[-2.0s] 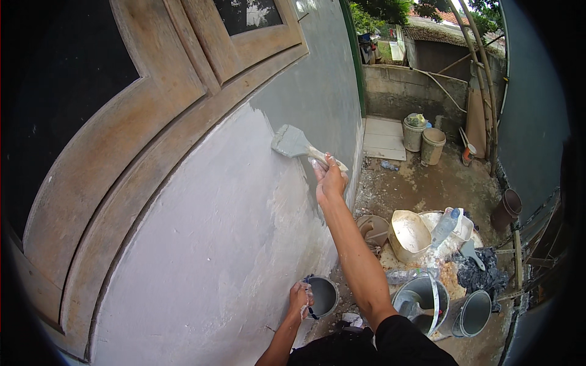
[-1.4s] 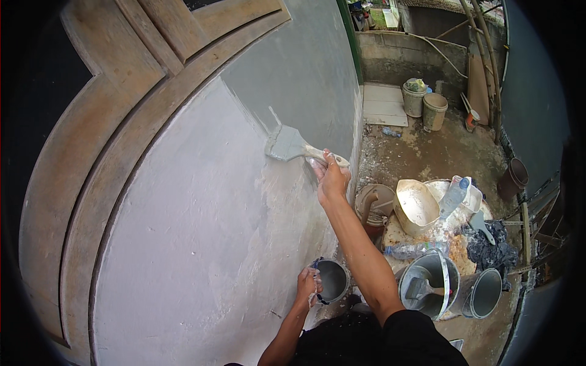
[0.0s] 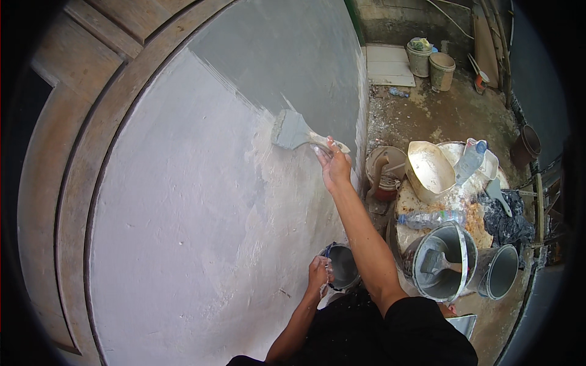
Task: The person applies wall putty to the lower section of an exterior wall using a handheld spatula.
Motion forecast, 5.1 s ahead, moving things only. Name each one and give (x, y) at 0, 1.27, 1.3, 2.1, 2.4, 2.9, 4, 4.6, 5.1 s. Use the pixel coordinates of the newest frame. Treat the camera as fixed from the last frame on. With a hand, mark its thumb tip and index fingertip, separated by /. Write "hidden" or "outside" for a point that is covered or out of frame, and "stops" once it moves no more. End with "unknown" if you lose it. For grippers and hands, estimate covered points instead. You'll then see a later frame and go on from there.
wide paintbrush with pale handle: (306, 135) (353, 205) (356, 210) (341, 238) (336, 246) (338, 245) (259, 43) (243, 54) (243, 57)
small dark blue pail of gray paint: (341, 267) (339, 256) (340, 256) (347, 247) (340, 246) (333, 248) (335, 256) stops
left hand: (326, 260)/(328, 262) (323, 249)/(325, 250) (323, 247)/(325, 249) (327, 238)/(330, 240) (319, 237)/(324, 238) (317, 234)/(321, 237) (318, 245)/(321, 247) stops
right hand: (330, 143)/(329, 142) (369, 199)/(371, 198) (366, 207)/(370, 205) (335, 247)/(337, 239) (337, 246)/(341, 239) (342, 240)/(347, 236) (303, 37)/(303, 40) (287, 56)/(283, 58) (287, 61)/(284, 62)

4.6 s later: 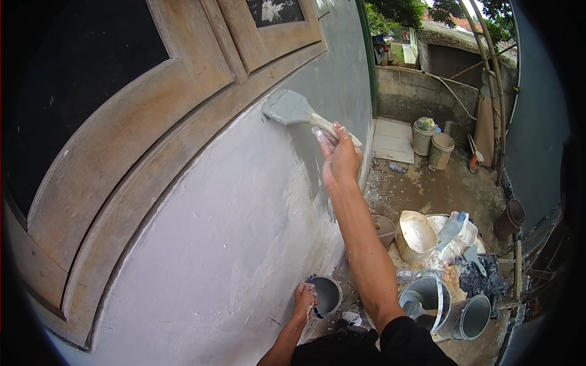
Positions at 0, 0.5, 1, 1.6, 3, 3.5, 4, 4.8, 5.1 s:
wide paintbrush with pale handle: (307, 114) (308, 117) (306, 135) (311, 114) (331, 213) (329, 203) (331, 169) (339, 179) (330, 192)
right hand: (338, 128)/(334, 128) (339, 132)/(334, 131) (338, 146)/(334, 145) (342, 132)/(339, 130) (349, 221)/(349, 219) (345, 210)/(345, 210) (352, 177)/(349, 175) (356, 187)/(353, 186) (345, 201)/(342, 198)

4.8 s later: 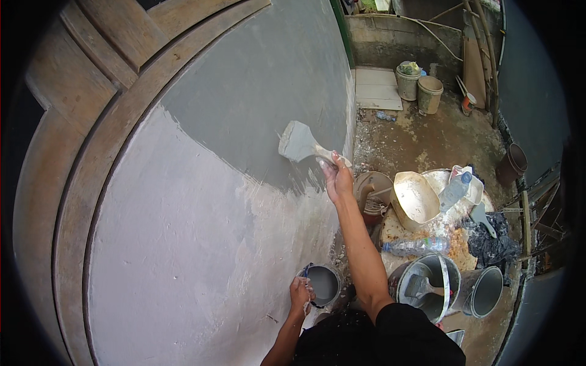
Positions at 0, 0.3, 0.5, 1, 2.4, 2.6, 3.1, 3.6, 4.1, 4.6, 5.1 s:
wide paintbrush with pale handle: (313, 148) (309, 164) (325, 212) (336, 256) hidden (318, 275) (322, 274) (324, 275) (328, 233) (309, 162) (326, 179)
left hand: (303, 279)/(308, 280) (302, 280)/(307, 282) (303, 281)/(307, 282) (300, 270)/(304, 272) (307, 270)/(310, 272) (302, 270)/(306, 272) (302, 269)/(306, 271) (301, 268)/(305, 270) (299, 272)/(303, 273) (298, 286)/(302, 287) (301, 291)/(305, 293)
right hand: (335, 155)/(332, 153) (327, 171)/(324, 168) (339, 213)/(336, 213) (344, 252)/(349, 250) (319, 278)/(320, 275) (321, 275)/(325, 272) (324, 273)/(330, 270) (329, 273)/(333, 268) (342, 226)/(345, 225) (329, 165)/(326, 163) (345, 184)/(342, 182)

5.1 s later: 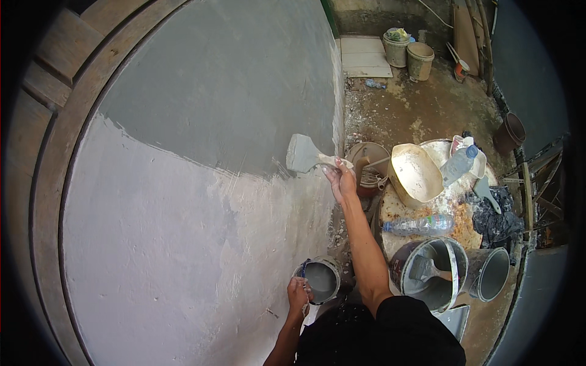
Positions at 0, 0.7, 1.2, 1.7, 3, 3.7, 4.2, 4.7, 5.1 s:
wide paintbrush with pale handle: (317, 157) (323, 178) (298, 146) (330, 178) (319, 153) (331, 179) (304, 159) (321, 197) (321, 178)
left hand: (301, 280)/(306, 281) (309, 292)/(309, 293) (308, 290)/(307, 292) (308, 294)/(309, 296) (306, 292)/(306, 294) (305, 294)/(306, 295) (306, 288)/(306, 290) stops
right hand: (339, 161)/(335, 159) (338, 180)/(337, 179) (319, 144)/(317, 142) (342, 180)/(340, 179) (337, 151)/(334, 149) (338, 176)/(340, 178) (332, 153)/(327, 155) (338, 198)/(337, 198) (335, 172)/(337, 175)

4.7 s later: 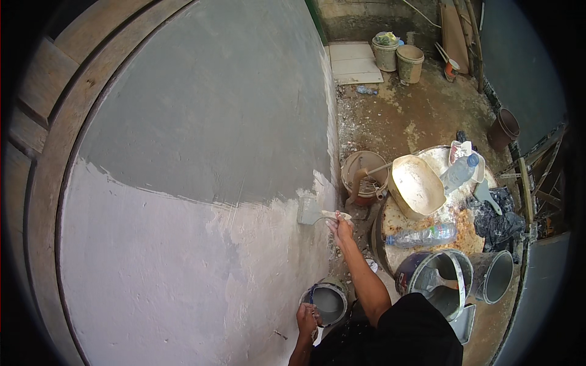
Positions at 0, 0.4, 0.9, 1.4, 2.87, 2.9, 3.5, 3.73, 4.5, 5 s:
wide paintbrush with pale handle: (320, 213) (319, 194) (301, 201) (335, 249) (344, 311) (343, 309) (331, 188) (332, 181) (343, 185) (337, 179)
small dark blue pail of gray paint: (326, 303) (328, 301) (329, 302) (324, 300) (330, 316) (330, 314) (327, 293) (331, 291) stops
right hand: (338, 213)/(336, 213) (334, 187)/(336, 190) (322, 200)/(319, 196) (355, 249)/(357, 248) (355, 306)/(357, 305) (356, 305)/(357, 304) (349, 188)/(347, 187) (345, 181)/(343, 181) (347, 184)/(349, 184) (341, 177)/(344, 179)

